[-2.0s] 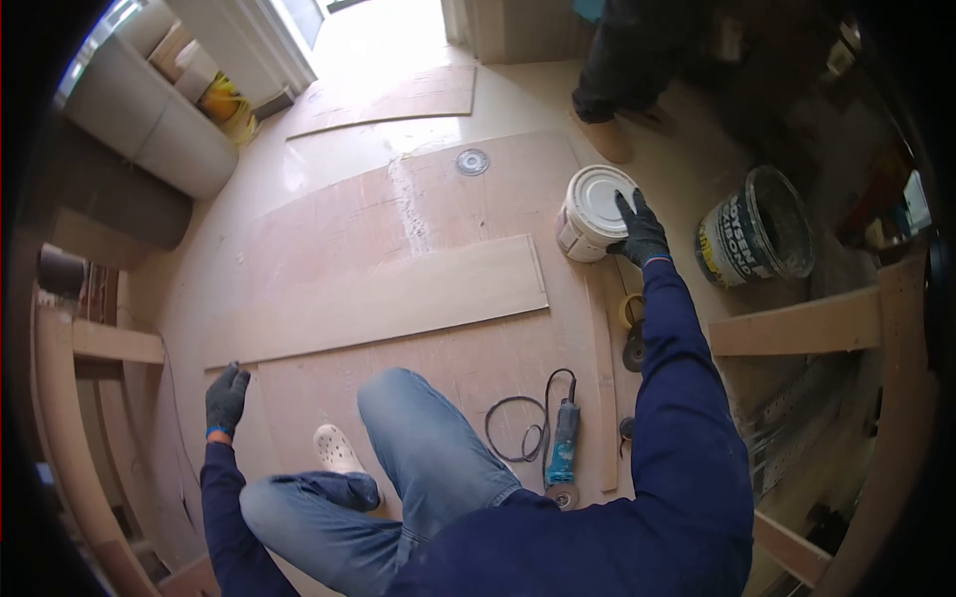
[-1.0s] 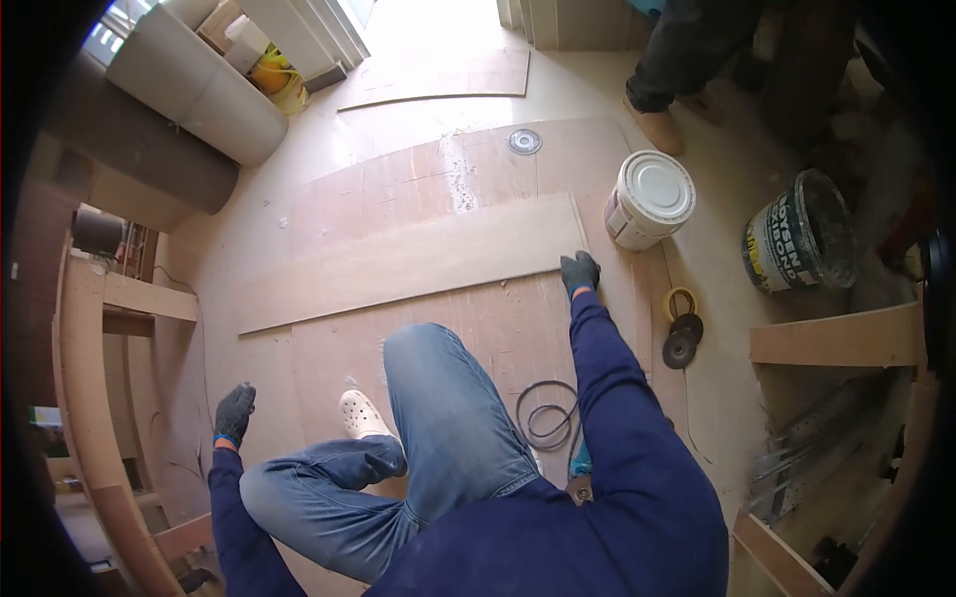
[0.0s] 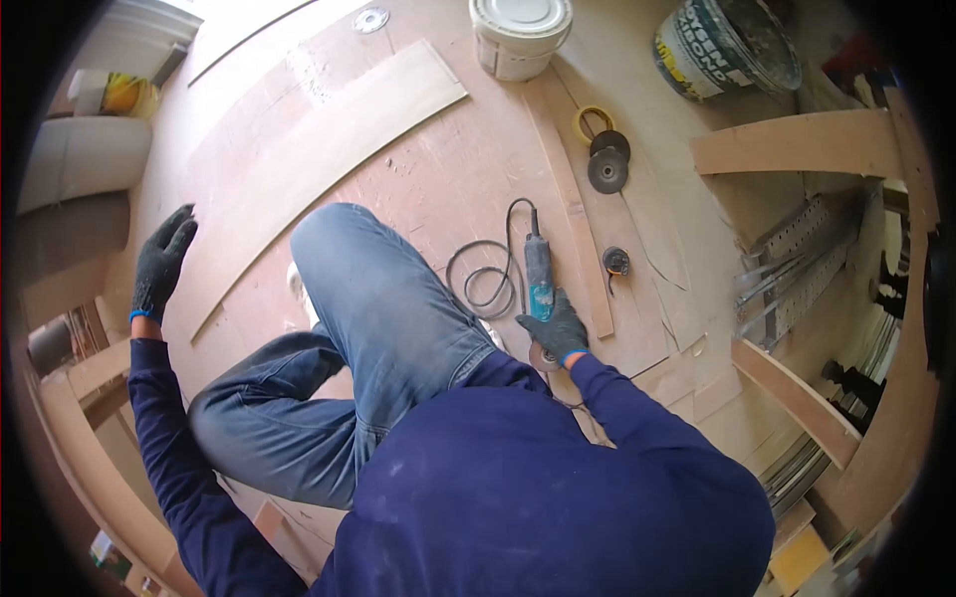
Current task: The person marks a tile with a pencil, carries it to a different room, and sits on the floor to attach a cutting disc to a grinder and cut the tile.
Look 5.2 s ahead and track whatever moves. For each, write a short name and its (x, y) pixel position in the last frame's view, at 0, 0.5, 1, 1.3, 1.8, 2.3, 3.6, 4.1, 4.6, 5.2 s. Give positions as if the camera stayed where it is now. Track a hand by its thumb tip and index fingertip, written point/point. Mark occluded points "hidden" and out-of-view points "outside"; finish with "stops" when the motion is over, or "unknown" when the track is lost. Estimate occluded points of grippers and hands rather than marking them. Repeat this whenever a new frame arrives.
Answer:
teal angle grinder: (539, 291) (567, 334) (495, 351) (422, 285) (137, 288) (168, 341) (246, 336) (248, 314) (269, 305) (318, 271)
brown abrasive disc: (544, 355) (582, 341) (556, 168) (452, 70) (427, 98) (442, 107) hidden hidden hidden (377, 145)
small metal lock nut: hidden hidden (560, 164) (462, 67) (441, 97) hidden hidden hidden hidden hidden
left hand: (189, 225)/(185, 211) (487, 233)/(545, 180) (528, 216)/(541, 139) (445, 116)/(471, 95) (460, 175)/(420, 138) (469, 171)/(427, 153) (439, 156)/(415, 151) (418, 149)/(393, 154) (390, 169)/(369, 165) (392, 172)/(391, 167)
right hand: (527, 318)/(564, 292) (556, 267)/(541, 269) (522, 239)/(555, 186) (451, 273)/(514, 170) (440, 250)/(474, 201) (505, 116)/(510, 121) (404, 91)/(409, 78) (375, 91)/(382, 83) (341, 132)/(355, 110) (357, 116)/(378, 91)

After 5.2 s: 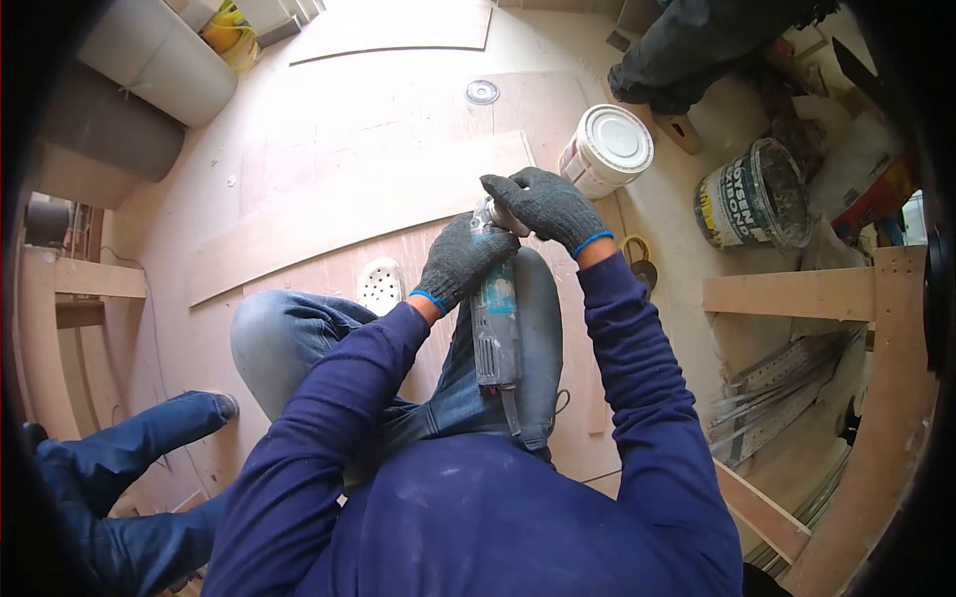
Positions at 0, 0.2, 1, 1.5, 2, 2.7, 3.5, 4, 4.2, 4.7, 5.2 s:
teal angle grinder: (494, 298) (490, 293) (487, 292) (488, 293) (493, 294) (507, 302) (264, 254) (220, 292) (216, 277) (214, 245) (217, 249)
brown abrasive disc: (508, 218) (507, 202) (508, 202) (508, 203) (517, 206) (594, 245) (632, 297) stops
silver cutting disc: (482, 91) (482, 91) (482, 91) (482, 91) (482, 91) (482, 91) (482, 91) (482, 91) (480, 93) (471, 103) (466, 103)
left hand: (513, 244)/(506, 239) (508, 244)/(501, 236) (508, 240)/(497, 233) (508, 243)/(497, 233) (516, 247)/(509, 237) (537, 254)/(531, 245) (225, 168)/(255, 165) (186, 240)/(206, 243) (181, 239)/(199, 242) (186, 204)/(200, 212) (185, 210)/(200, 217)
right hand: (495, 186)/(510, 172) (526, 159)/(524, 149) (527, 192)/(520, 183) (512, 192)/(513, 189) (536, 201)/(531, 191) (620, 258)/(612, 260) (606, 255)/(605, 259) (477, 111)/(501, 101) (465, 100)/(502, 91) (468, 110)/(495, 97) (466, 117)/(487, 94)

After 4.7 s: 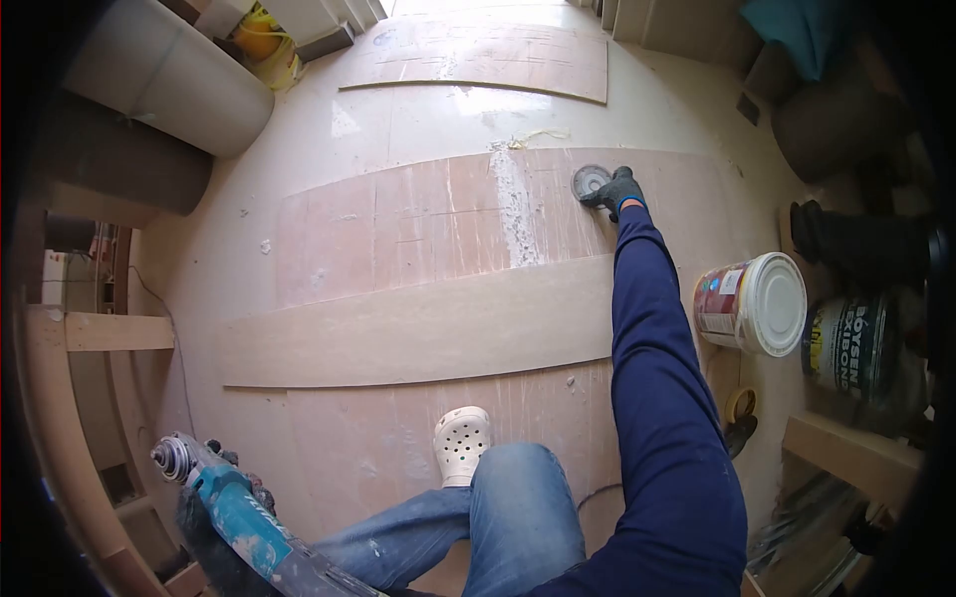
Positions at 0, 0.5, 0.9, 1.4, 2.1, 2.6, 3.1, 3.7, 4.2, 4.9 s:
teal angle grinder: (251, 530) (259, 544) (278, 550) outside outside (682, 591) stops
silver cutting disc: (593, 185) (586, 186) (588, 190) (640, 365) (750, 552) (741, 589) (751, 580) (759, 586) (755, 588) (765, 555)
left hand: (186, 479)/(209, 449) (189, 496)/(212, 465) (205, 519)/(213, 474) outside/(379, 578) (702, 579)/(696, 556) (721, 575)/(706, 530) (723, 575)/(708, 530) (727, 579)/(714, 543) (720, 585)/(730, 538) (717, 578)/(725, 531)
right hand: (589, 197)/(621, 178) (586, 208)/(613, 173) (591, 204)/(616, 187) (656, 355)/(645, 376) (773, 525)/(783, 509) (736, 554)/(725, 550) (738, 552)/(744, 531) (750, 553)/(765, 526) (754, 551)/(754, 540) (787, 517)/(773, 502)

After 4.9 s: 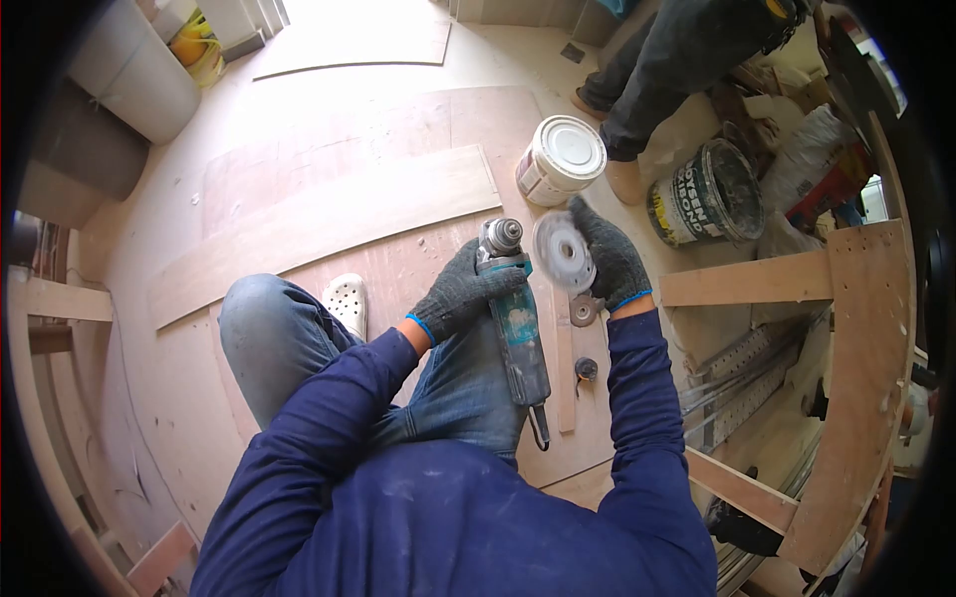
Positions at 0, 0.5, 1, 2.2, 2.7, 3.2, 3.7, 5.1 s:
silver cutting disc: (565, 251) (510, 228) (506, 229) (511, 232) stops
right hand: (568, 216)/(554, 217) (535, 240)/(519, 223) (533, 245)/(514, 225) (526, 225)/(517, 211) (531, 237)/(517, 207) (525, 243)/(519, 216) (524, 249)/(517, 213) (551, 246)/(548, 230)

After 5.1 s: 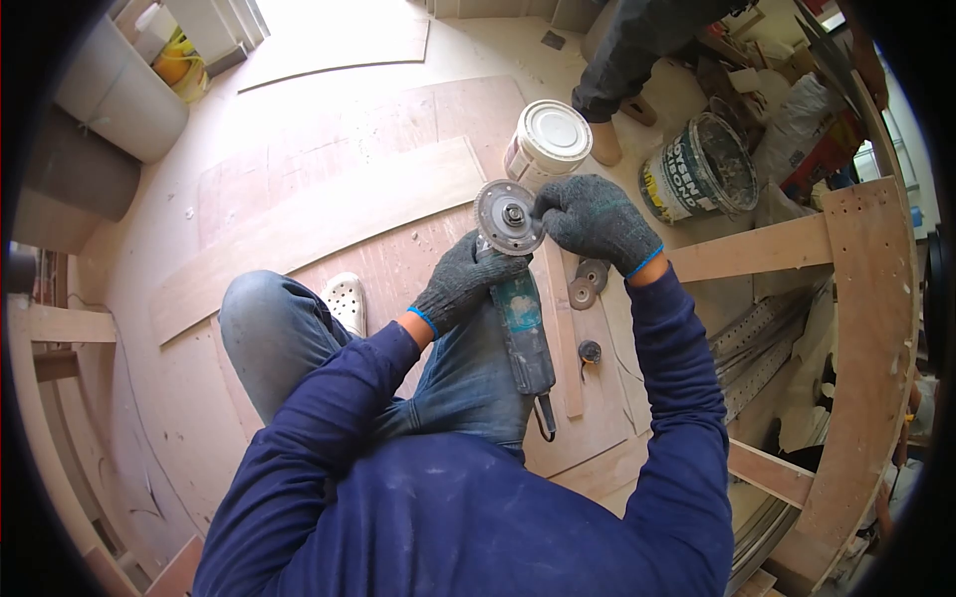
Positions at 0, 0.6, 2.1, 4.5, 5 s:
teal angle grinder: (518, 310) (515, 306) (516, 338) (463, 166) (461, 159)
silver cutting disc: (511, 216) (507, 215) hidden (481, 105) (472, 117)
left hand: (523, 261)/(519, 243) (514, 258)/(509, 239) (523, 292)/(527, 262) (481, 278)/(475, 199) (354, 290)/(341, 250)
right hand: (547, 224)/(542, 209) (505, 214)/(514, 182) (509, 257)/(523, 187) (466, 213)/(437, 191) (459, 192)/(478, 165)

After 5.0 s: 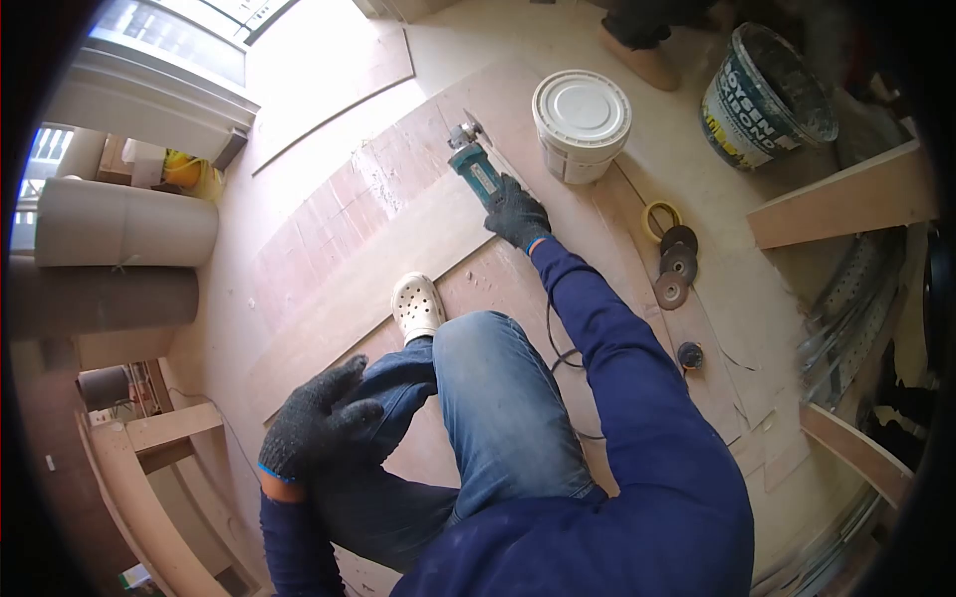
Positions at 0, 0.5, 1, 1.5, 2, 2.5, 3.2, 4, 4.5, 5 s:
left hand: (375, 412)/(357, 363) (370, 406)/(354, 363) (372, 405)/(357, 361) (371, 405)/(357, 360) (370, 403)/(358, 358) (369, 400)/(357, 352) (372, 400)/(359, 352) (383, 406)/(367, 356) stops
right hand: (494, 218)/(507, 177) (491, 210)/(504, 175) (490, 210)/(504, 178) (490, 212)/(505, 177) (491, 211)/(507, 185) (488, 208)/(506, 181) (494, 214)/(511, 188) (500, 224)/(518, 197) (497, 217)/(515, 189) (497, 215)/(513, 189)

